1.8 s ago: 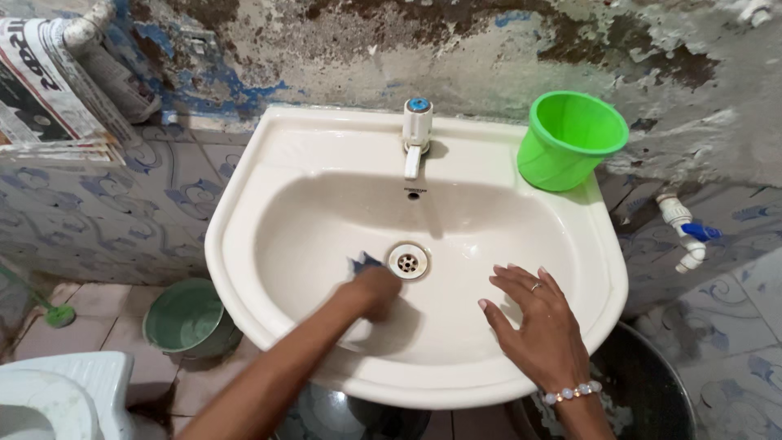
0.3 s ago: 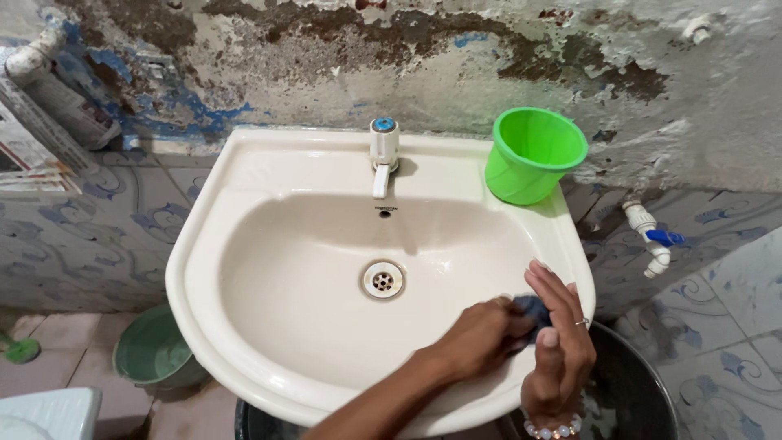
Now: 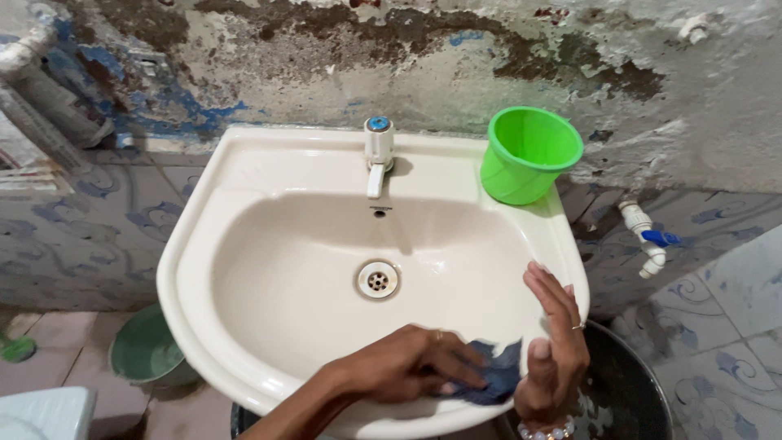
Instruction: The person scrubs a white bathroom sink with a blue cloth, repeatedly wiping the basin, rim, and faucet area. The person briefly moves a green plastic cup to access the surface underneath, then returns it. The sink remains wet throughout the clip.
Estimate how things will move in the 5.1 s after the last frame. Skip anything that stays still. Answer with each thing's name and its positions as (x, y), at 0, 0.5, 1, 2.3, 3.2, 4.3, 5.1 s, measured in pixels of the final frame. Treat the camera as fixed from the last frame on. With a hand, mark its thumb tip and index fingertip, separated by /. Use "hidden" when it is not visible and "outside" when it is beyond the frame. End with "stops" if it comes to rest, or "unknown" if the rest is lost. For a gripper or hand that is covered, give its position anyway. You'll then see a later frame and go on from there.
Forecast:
blue cloth: (489, 372) (555, 243) (561, 276) (427, 375) (284, 368) (282, 181) (248, 177)
left hand: (449, 392)/(487, 383) (546, 282)/(551, 259) (537, 319)/(542, 299) (399, 389)/(398, 384) (241, 391)/(277, 361) (276, 183)/(279, 162) (227, 203)/(239, 182)
right hand: (545, 331)/(532, 274) (536, 341)/(544, 277) (523, 337)/(533, 277) (475, 319)/(479, 300) (475, 321)/(476, 311) (475, 318)/(475, 320) (481, 318)/(481, 317)

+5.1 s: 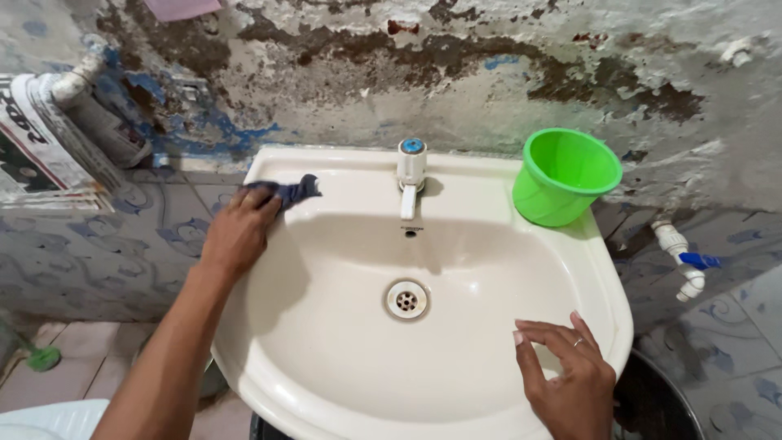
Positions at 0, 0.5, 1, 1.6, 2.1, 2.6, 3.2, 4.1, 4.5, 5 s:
blue cloth: (283, 193) (264, 342) (421, 406) (484, 410) (541, 387) (593, 262) (462, 412) (330, 336) (488, 387) (333, 362)
left hand: (263, 219)/(275, 198) (272, 400)/(279, 349) outside/(392, 439) outside/(495, 432) outside/(556, 432) (624, 328)/(638, 280) outside/(446, 435) (307, 342)/(308, 334) (480, 402)/(480, 403) (341, 376)/(327, 383)
right hand: (523, 337)/(523, 337) (522, 339)/(522, 340) (516, 341)/(517, 343) (536, 328)/(532, 331) (627, 322)/(588, 314) (690, 332)/(636, 321) (546, 334)/(529, 311) (498, 341)/(508, 324) (496, 340)/(510, 327) (495, 342)/(508, 336)

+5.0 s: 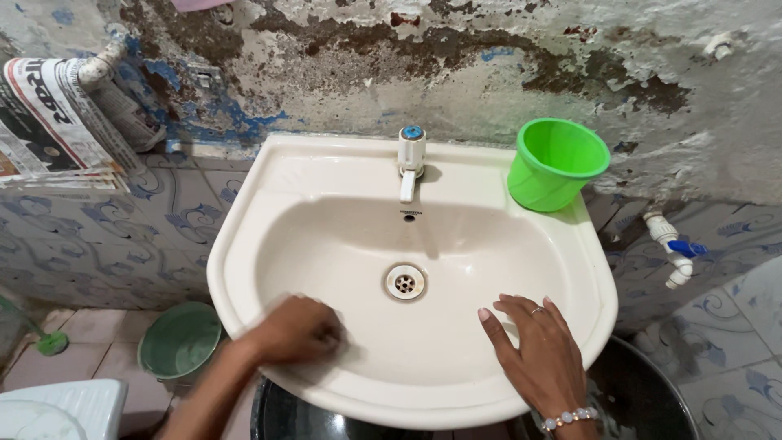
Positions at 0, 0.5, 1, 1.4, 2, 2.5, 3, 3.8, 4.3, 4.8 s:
blue cloth: (332, 334) (358, 357) (485, 353) (287, 305) (312, 333) (283, 205) (356, 168) (376, 164) (302, 194) (258, 277)
left hand: (340, 346)/(326, 353) (328, 368)/(349, 358) (497, 392)/(505, 370) (264, 329)/(283, 311) (299, 360)/(320, 334) (264, 191)/(262, 177) (370, 177)/(350, 163) (384, 175)/(381, 159) (292, 215)/(306, 196) (242, 303)/(257, 284)
right hand: (483, 314)/(497, 312) (492, 312)/(501, 313) (497, 309)/(500, 309) (497, 309)/(503, 314) (495, 315)/(503, 320) (496, 319)/(503, 318) (494, 323)/(500, 328) (492, 324)/(499, 327) (500, 322)/(507, 327) (495, 320)/(503, 321)

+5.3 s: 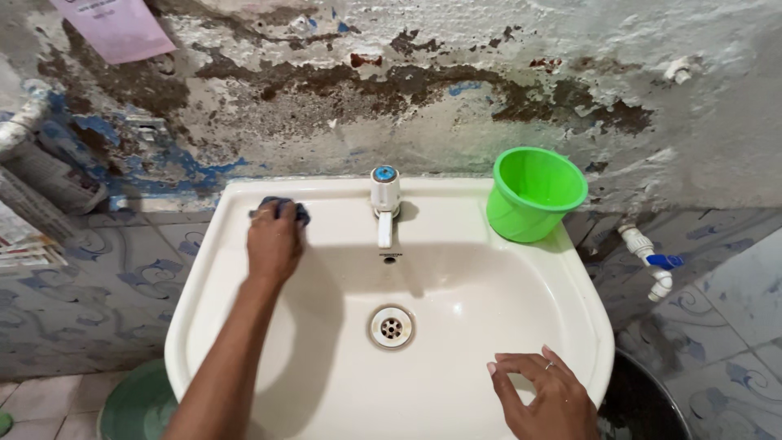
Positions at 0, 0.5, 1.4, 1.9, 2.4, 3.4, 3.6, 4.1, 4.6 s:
blue cloth: (283, 210) (352, 204) (196, 319) (242, 236) outside (570, 407) (589, 351) (476, 361) (575, 336)
left hand: (296, 223)/(293, 206) (345, 221)/(357, 203) (212, 340)/(208, 323) (235, 256)/(248, 233) outside outside/(555, 406) (597, 400)/(629, 362) (459, 359)/(459, 343) (585, 401)/(617, 366)
right hand: (497, 371)/(501, 372) (497, 368)/(502, 371) (499, 366)/(506, 372) (501, 368)/(507, 375) (497, 371)/(503, 381) (672, 379)/(640, 363) (676, 379)/(646, 362) (672, 378)/(650, 364) (637, 362)/(622, 349)

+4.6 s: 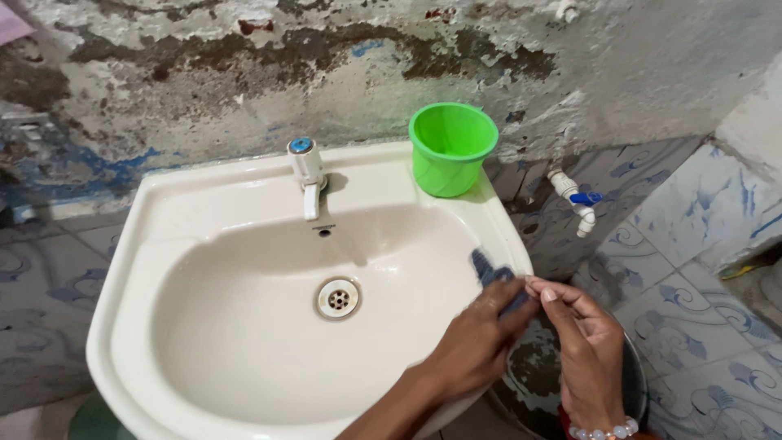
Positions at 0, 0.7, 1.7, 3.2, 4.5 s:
blue cloth: (496, 280) (473, 342) (450, 208) hidden (368, 207)
green plastic cup: (451, 149) (451, 149) (451, 149) (490, 126) (443, 148)
left hand: (508, 339)/(534, 302) (466, 381)/(488, 344) (479, 244)/(489, 237) (371, 182)/(359, 160) (377, 220)/(364, 203)
right hand: (548, 294)/(537, 285) (496, 255)/(495, 230) (458, 184)/(479, 124) (491, 160)/(500, 148) (446, 179)/(454, 121)

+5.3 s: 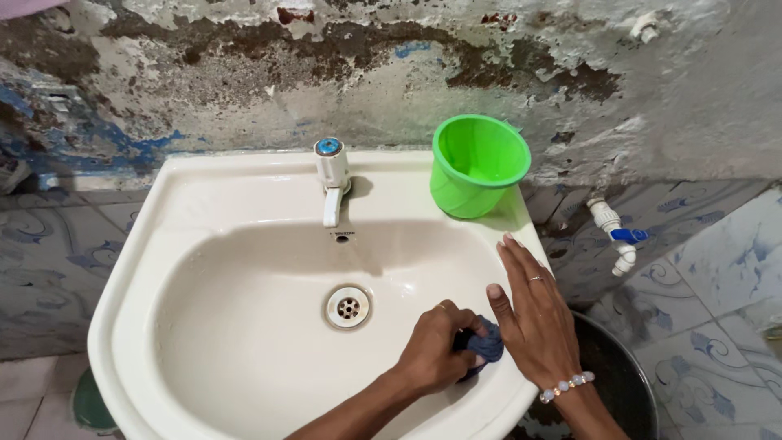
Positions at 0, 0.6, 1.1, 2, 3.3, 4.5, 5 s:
blue cloth: (481, 343) (475, 346) (442, 277) (441, 382) hidden hidden (476, 326)
left hand: (476, 358)/(478, 334) (461, 356)/(467, 340) (430, 296)/(435, 265) (433, 393)/(414, 383) (350, 400)/(340, 392) (250, 345)/(255, 336) (469, 344)/(475, 313)
right hand: (492, 284)/(508, 243) (487, 284)/(508, 246) (482, 287)/(509, 247) (473, 298)/(507, 251) (496, 310)/(503, 253) stops

